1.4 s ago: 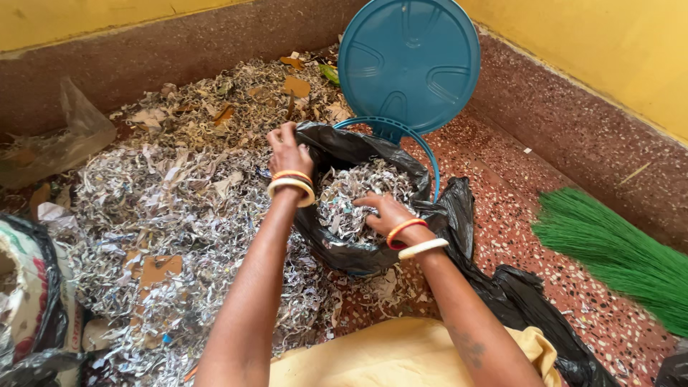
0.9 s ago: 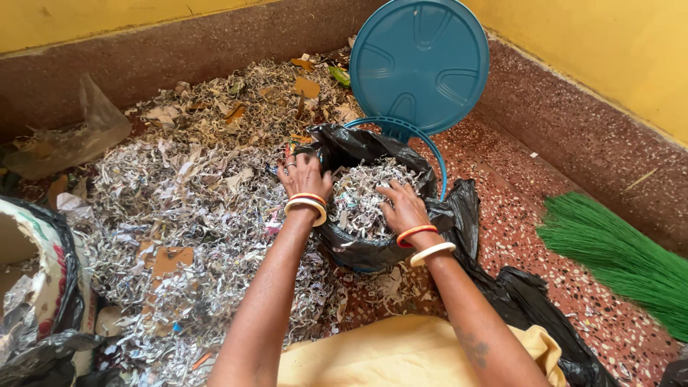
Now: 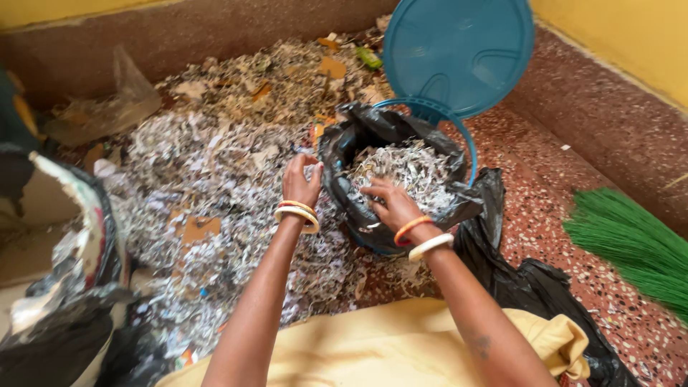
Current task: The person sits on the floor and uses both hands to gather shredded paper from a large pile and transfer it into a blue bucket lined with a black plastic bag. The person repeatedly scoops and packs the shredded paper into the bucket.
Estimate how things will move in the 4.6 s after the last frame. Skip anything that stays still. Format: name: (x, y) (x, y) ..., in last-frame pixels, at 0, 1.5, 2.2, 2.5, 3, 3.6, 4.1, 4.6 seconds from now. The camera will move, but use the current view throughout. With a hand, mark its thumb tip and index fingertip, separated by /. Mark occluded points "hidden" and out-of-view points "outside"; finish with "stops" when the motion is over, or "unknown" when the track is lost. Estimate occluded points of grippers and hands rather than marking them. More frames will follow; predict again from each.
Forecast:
bunch of shredded paper: hidden (262, 247) (262, 247) (270, 246) (267, 243) (258, 228) (225, 206) (228, 206)
left hand: (320, 164)/(314, 162) (265, 256)/(236, 230) (270, 260)/(249, 232) (261, 259)/(263, 233) (263, 260)/(258, 224) (243, 234)/(251, 201) (224, 209)/(190, 174) (169, 214)/(161, 169)
right hand: (373, 200)/(362, 186) (272, 252)/(269, 222) (285, 253)/(280, 222) (300, 240)/(287, 228) (293, 246)/(280, 220) (283, 224)/(262, 197) (279, 185)/(250, 148) (297, 164)/(270, 128)

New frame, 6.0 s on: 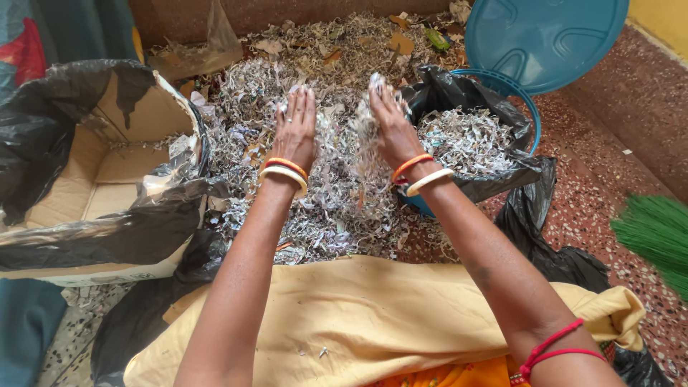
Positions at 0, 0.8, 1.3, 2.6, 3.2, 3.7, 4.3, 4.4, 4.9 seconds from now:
bunch of shredded paper: (344, 129) (465, 61) (464, 122) (449, 149) (445, 155) (464, 144) stops
left hand: (293, 133)/(308, 91) (410, 29)/outside (438, 107)/(453, 75) (435, 170)/(439, 137) (433, 174)/(436, 143) (434, 171)/(440, 125) (421, 197)/(381, 147) (409, 197)/(377, 154) (418, 137)/(399, 143)
right hand: (386, 123)/(371, 84) (518, 42)/outside (492, 118)/(490, 77) (446, 164)/(447, 142) (443, 173)/(444, 153) (442, 156)/(444, 138) (418, 184)/(413, 173) (413, 181)/(414, 175) (413, 146)/(411, 145)

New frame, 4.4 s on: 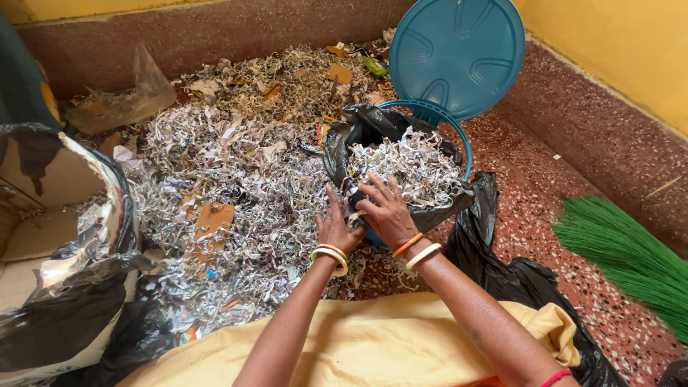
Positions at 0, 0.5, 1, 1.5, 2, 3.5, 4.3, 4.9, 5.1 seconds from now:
bunch of shredded paper: (409, 170) (408, 170) (416, 152) (402, 172) (393, 180) (404, 167) stops
left hand: (363, 227)/(326, 187) (359, 171)/(342, 177) (370, 165)/(376, 162) (400, 164)/(400, 140) (387, 191)/(387, 170) (281, 201)/(268, 172) (256, 253)/(231, 229) (244, 244)/(230, 217) (248, 249)/(228, 220)
right hand: (364, 213)/(363, 207) (358, 178)/(356, 177) (455, 100)/(453, 93) (400, 180)/(400, 157) (393, 203)/(386, 175) (287, 199)/(288, 169) (263, 251)/(264, 221) (262, 233)/(251, 207) (263, 241)/(257, 207)

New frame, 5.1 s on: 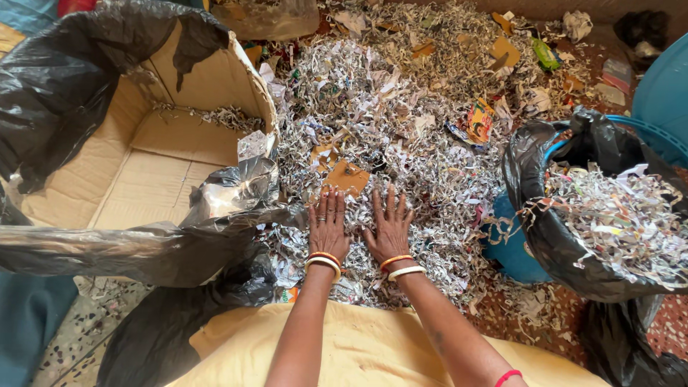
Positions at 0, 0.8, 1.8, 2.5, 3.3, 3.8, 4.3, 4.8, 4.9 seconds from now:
bunch of shredded paper with brown cardboard piece: (349, 189) (352, 194) (364, 200) (349, 208) (375, 180) (436, 186) (569, 171) outside outside
left hand: (346, 232)/(338, 194) (334, 229)/(343, 198) (333, 213)/(354, 172) (317, 232)/(313, 190) (341, 197)/(345, 160) (379, 188)/(385, 148) (456, 163)/(484, 116) (598, 152)/(633, 107) (588, 166)/(620, 125)
right hand: (366, 230)/(376, 193) (379, 239)/(374, 211) (402, 204)/(394, 175) (391, 256)/(388, 220) (398, 209)/(393, 168) (433, 204)/(433, 157) (543, 178)/(566, 121) outside (686, 202)/outside

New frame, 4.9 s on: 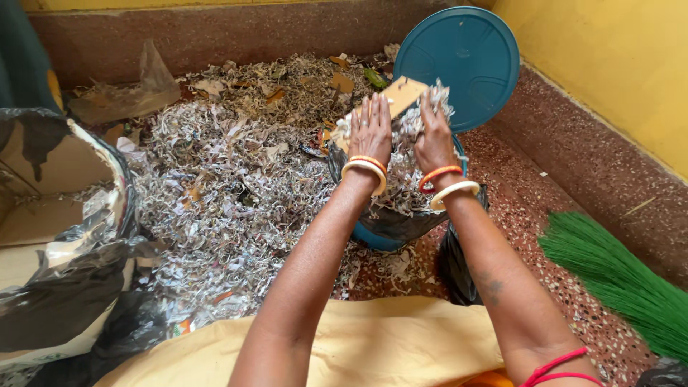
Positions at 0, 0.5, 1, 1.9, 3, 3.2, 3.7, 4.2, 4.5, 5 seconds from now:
bunch of shredded paper with brown cardboard piece: (400, 112) (395, 157) (390, 171) (393, 169) (391, 171) (391, 169) (391, 170) (399, 163) (403, 160) (399, 165)
left hand: (374, 128)/(380, 95) (380, 165)/(384, 140) (382, 179)/(385, 159) (391, 198)/(395, 166) (378, 190)/(390, 172) (380, 192)/(390, 170) (385, 190)/(389, 168) (383, 173)/(392, 145) (333, 161)/(342, 137) (355, 182)/(347, 164)
right hand: (431, 134)/(428, 89) (417, 179)/(413, 143) (408, 197)/(406, 167) (396, 204)/(396, 191) (406, 192)/(412, 174) (399, 199)/(405, 179) (394, 202)/(402, 184) (403, 171)/(405, 160) (355, 201)/(355, 153) (359, 175)/(359, 161)

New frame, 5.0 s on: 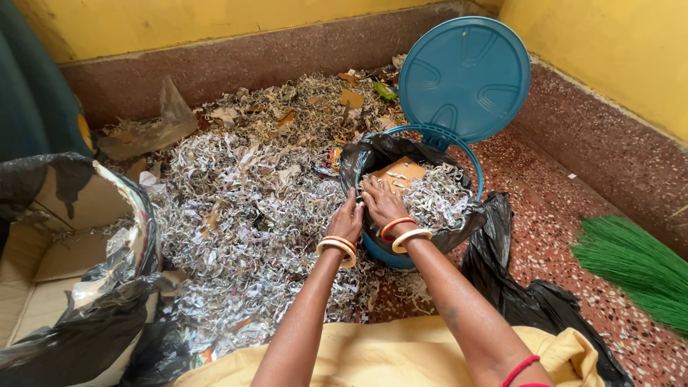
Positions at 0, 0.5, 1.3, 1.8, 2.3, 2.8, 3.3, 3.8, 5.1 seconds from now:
left hand: (361, 204)/(351, 186) (346, 197)/(345, 195) (400, 209)/(395, 200) (407, 217)/(397, 193) (402, 227)/(398, 193) (397, 227)/(397, 194) (396, 212)/(399, 189) (398, 217)/(397, 191) (284, 304)/(267, 273)
right hand: (366, 196)/(366, 181) (379, 195)/(384, 184) (410, 202)/(416, 183) (416, 214)/(418, 198) (416, 185)/(425, 180) (428, 223)/(422, 209) (415, 213)/(419, 206) (403, 214)/(403, 192) (290, 298)/(286, 271)

